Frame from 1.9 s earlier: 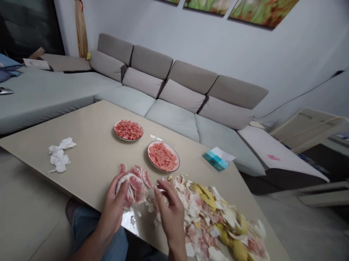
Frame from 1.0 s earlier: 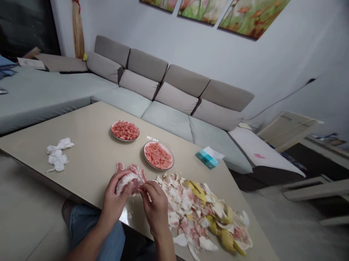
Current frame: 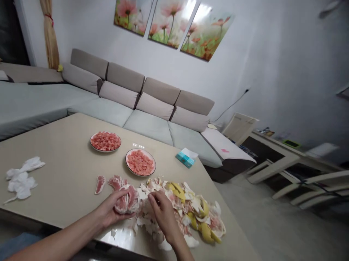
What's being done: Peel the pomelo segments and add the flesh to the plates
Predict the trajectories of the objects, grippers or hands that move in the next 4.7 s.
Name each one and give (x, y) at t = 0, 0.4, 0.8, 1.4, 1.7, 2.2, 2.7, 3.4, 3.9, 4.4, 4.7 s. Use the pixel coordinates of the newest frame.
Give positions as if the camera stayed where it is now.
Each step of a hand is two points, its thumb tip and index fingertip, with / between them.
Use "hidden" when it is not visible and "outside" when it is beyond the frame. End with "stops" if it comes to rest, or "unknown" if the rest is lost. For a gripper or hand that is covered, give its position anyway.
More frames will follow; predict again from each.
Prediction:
large peeled pomelo chunk: (127, 201) (125, 192) (126, 188) (130, 177) (130, 181) (130, 181) (120, 171) (126, 180) (133, 184) (138, 185) (138, 182)
left hand: (131, 189)/(131, 191) (127, 182)/(125, 177) (125, 176)/(124, 175) (128, 170)/(127, 169) (129, 172)/(129, 170) (127, 173)/(129, 170) (115, 164)/(121, 161) (126, 165)/(130, 166) (130, 169)/(134, 171) (132, 173)/(133, 171) (134, 180)/(136, 175)
right hand: (151, 195)/(148, 199) (135, 195)/(140, 198) (142, 186)/(139, 200) (145, 202)/(143, 208) (145, 190)/(150, 204) (140, 184)/(135, 193) (136, 184)/(133, 197) (159, 184)/(154, 186) (145, 188)/(139, 184) (146, 185)/(147, 180) (143, 188)/(145, 180)

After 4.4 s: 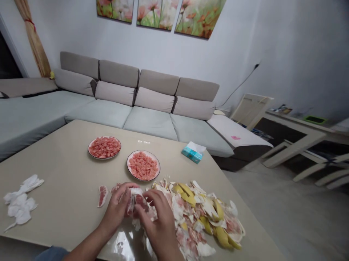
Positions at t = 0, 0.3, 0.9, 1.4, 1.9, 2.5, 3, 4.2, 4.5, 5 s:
large peeled pomelo chunk: (136, 202) (135, 199) (141, 200) (139, 204) (139, 209) (138, 212) (137, 211) (133, 203) (134, 204) (132, 201)
left hand: (128, 188)/(130, 184) (130, 197)/(132, 191) (141, 205)/(142, 183) (145, 220)/(144, 184) (143, 237)/(142, 187) (138, 239)/(143, 191) (138, 240)/(141, 189) (137, 194)/(137, 187) (136, 192)/(137, 187) (138, 198)/(137, 188)
right hand: (145, 201)/(145, 195) (141, 205)/(143, 197) (149, 211)/(150, 192) (147, 221)/(146, 195) (150, 227)/(145, 208) (149, 228)/(143, 214) (145, 225)/(143, 211) (137, 222)/(134, 196) (134, 215)/(135, 200) (137, 209)/(132, 199)

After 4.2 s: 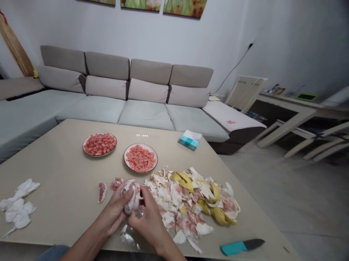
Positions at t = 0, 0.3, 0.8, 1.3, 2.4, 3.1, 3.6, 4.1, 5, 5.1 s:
large peeled pomelo chunk: (131, 196) (132, 197) (130, 195) (131, 195) (125, 192) (92, 173) (87, 177) (121, 189) (129, 196) (130, 196)
pink pomelo segment: hidden hidden hidden hidden (142, 193) (136, 189) (109, 189) (109, 184) stops
left hand: (133, 187)/(134, 180) (133, 186)/(134, 180) (135, 191)/(135, 181) (135, 195)/(135, 181) (120, 180)/(127, 173) (82, 165)/(93, 163) (82, 168)/(85, 167) (110, 177)/(115, 175) (135, 193)/(136, 186) (135, 195)/(136, 186)
right hand: (136, 213)/(131, 190) (133, 207)/(132, 193) (135, 201)/(130, 193) (137, 203)/(132, 196) (149, 185)/(139, 193) (136, 190)/(133, 183) (109, 191)/(105, 183) (133, 189)/(131, 186) (143, 196)/(143, 199) (143, 196)/(143, 200)

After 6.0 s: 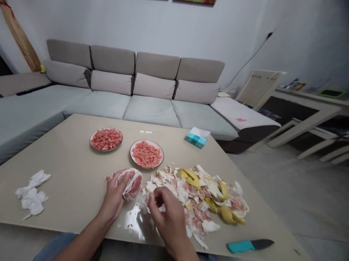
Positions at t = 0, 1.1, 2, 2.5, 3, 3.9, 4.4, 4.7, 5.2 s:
large peeled pomelo chunk: (130, 184) (137, 188) (132, 186) (137, 190) (131, 183) (141, 202) (142, 191) (142, 194) (138, 198)
left hand: (130, 172)/(132, 170) (135, 176)/(136, 173) (128, 173)/(131, 173) (131, 176)/(134, 174) (129, 172)/(132, 173) (143, 187)/(147, 189) (137, 179)/(146, 182) (140, 182)/(147, 185) (137, 180)/(143, 187)
right hand: (154, 196)/(154, 201) (151, 190)/(147, 188) (159, 187)/(154, 188) (147, 192)/(148, 199) (184, 188)/(179, 184) (157, 191)/(152, 191) (186, 189)/(180, 181) (153, 200)/(148, 188) (149, 201)/(143, 196)

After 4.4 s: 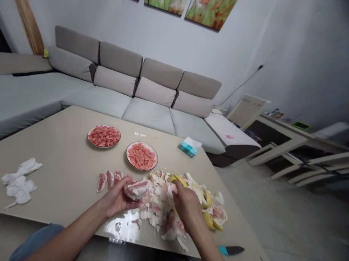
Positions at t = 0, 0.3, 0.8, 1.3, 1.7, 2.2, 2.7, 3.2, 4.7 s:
large peeled pomelo chunk: (137, 190) (137, 192) (133, 195) (133, 193) (136, 193) (133, 187) (123, 178) (128, 178) (128, 179)
left hand: (134, 178)/(141, 182) (136, 181)/(142, 185) (134, 178)/(138, 186) (134, 177)/(137, 184) (133, 178)/(135, 182) (132, 177)/(130, 176) (130, 178)/(120, 166) (124, 173)/(123, 170) (120, 173)/(123, 171)
right hand: (176, 193)/(172, 185) (147, 199)/(144, 187) (145, 199)/(139, 194) (144, 197)/(139, 192) (152, 188)/(147, 189) (151, 192)/(146, 190) (134, 185)/(132, 183) (140, 181)/(139, 183) (135, 188)/(132, 187)

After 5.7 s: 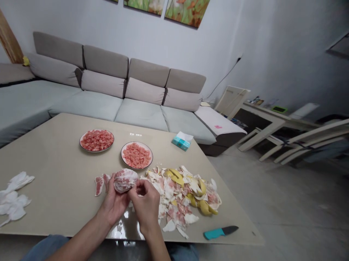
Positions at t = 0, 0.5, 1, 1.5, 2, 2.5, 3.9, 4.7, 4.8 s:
large peeled pomelo chunk: (125, 181) (125, 180) (122, 178) (125, 182) (130, 192) (131, 194) (137, 199) stops
left hand: (117, 174)/(125, 172) (117, 175)/(125, 171) (114, 174)/(130, 173) (116, 175)/(131, 175) (121, 177)/(138, 179) (124, 178)/(138, 179) (133, 182)/(141, 189) (134, 184)/(136, 185) (134, 185)/(136, 184)
right hand: (135, 188)/(133, 187) (136, 185)/(133, 186) (166, 188)/(162, 188) (177, 189)/(174, 185) (175, 187)/(174, 189) (175, 188)/(176, 194) (152, 200)/(149, 195) (170, 193)/(166, 194) (173, 196)/(168, 193)

